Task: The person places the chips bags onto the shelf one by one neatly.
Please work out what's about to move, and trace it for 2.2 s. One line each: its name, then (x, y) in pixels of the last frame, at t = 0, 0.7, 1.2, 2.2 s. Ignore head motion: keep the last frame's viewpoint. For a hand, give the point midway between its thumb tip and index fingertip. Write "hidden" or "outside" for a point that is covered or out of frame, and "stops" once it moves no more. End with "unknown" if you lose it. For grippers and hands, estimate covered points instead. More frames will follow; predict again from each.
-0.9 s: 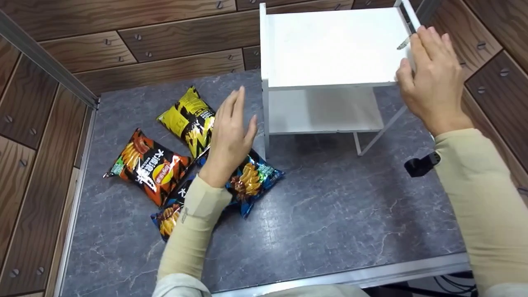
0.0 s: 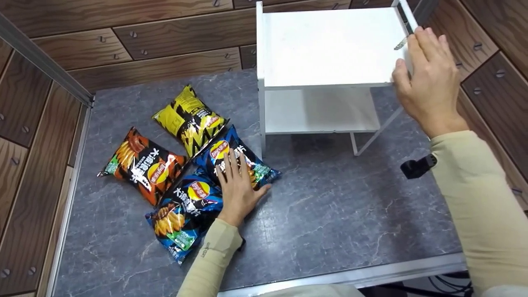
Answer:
blue chips bag: (235, 166) (234, 163) (234, 156) (239, 142)
left hand: (264, 172) (260, 170) (253, 163) (244, 151)

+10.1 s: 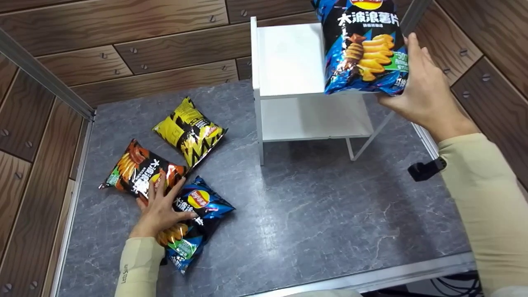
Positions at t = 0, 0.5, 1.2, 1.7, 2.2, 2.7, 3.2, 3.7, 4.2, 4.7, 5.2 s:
blue chips bag: (190, 221) (210, 203) (230, 184) (231, 182) (231, 182) (231, 182) (231, 182) (227, 175) (225, 159) (209, 124) (210, 74)
orange chips bag: (144, 173) (156, 170) (169, 166) stops

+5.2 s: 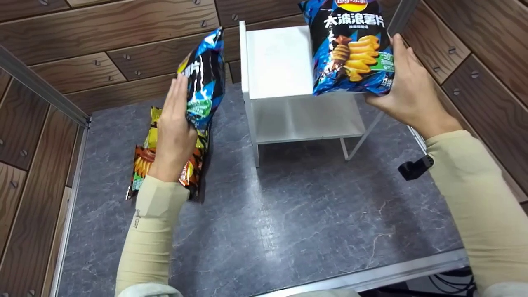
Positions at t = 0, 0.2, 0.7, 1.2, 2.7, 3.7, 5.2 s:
blue chips bag: (200, 78) (210, 61) (250, 40) (273, 51) (273, 57) stops
left hand: (196, 100) (202, 79) (249, 54) (286, 62) (272, 90) (197, 134) (189, 178)

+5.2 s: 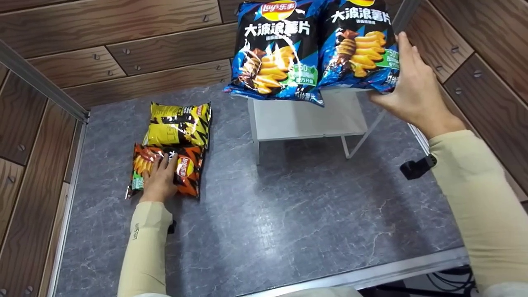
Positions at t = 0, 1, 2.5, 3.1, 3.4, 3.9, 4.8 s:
orange chips bag: (167, 171) (198, 183) (210, 177) (211, 177) (211, 177) (210, 177) (234, 190)
left hand: (186, 174) (213, 175) (232, 187) (232, 192) (228, 187) (219, 183) (235, 189)

